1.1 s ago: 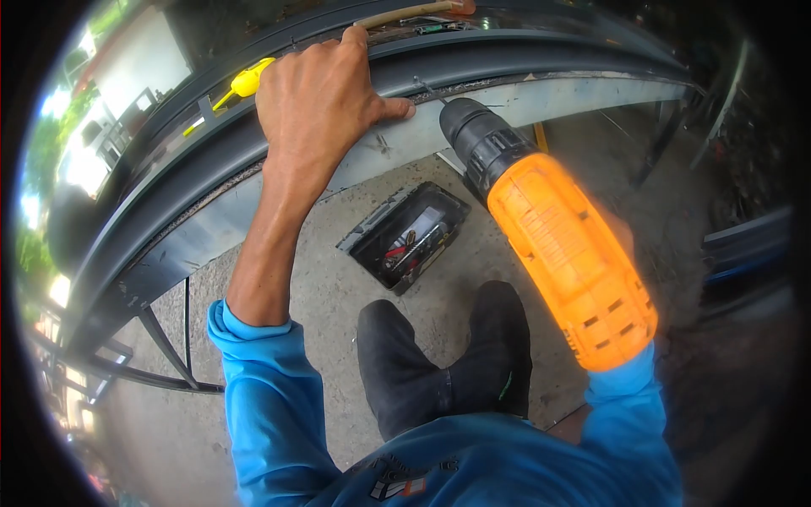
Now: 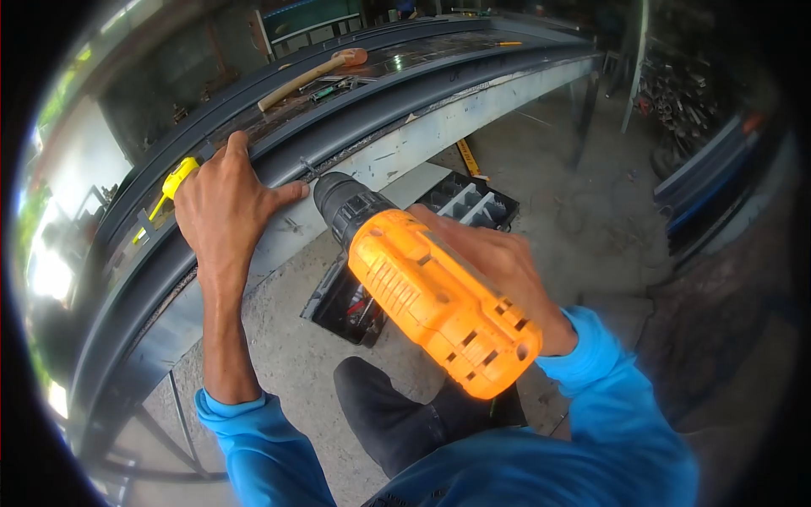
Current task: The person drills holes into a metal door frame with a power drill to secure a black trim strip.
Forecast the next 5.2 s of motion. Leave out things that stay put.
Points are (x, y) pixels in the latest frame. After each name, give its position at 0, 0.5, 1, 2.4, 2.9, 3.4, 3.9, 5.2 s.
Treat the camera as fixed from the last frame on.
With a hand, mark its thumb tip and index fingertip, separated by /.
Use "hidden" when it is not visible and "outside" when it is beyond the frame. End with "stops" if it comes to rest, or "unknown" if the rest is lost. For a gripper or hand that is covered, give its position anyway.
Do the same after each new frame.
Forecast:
orange cordless power drill: (428, 285) (425, 290) (419, 295) (463, 232) (457, 233) (458, 233) (442, 259) (438, 257)
left hand: (296, 192)/(241, 162) (294, 191)/(240, 167) (300, 193)/(241, 164) (313, 193)/(241, 159) (303, 154)/(237, 160) (305, 161)/(238, 155) (304, 192)/(243, 158) (299, 190)/(245, 169)
right hand: (412, 310)/(410, 207) (416, 311)/(411, 207) (416, 295)/(404, 212) (435, 273)/(427, 238) (428, 272)/(421, 239) (429, 273)/(421, 242) (416, 271)/(400, 196) (407, 271)/(394, 174)

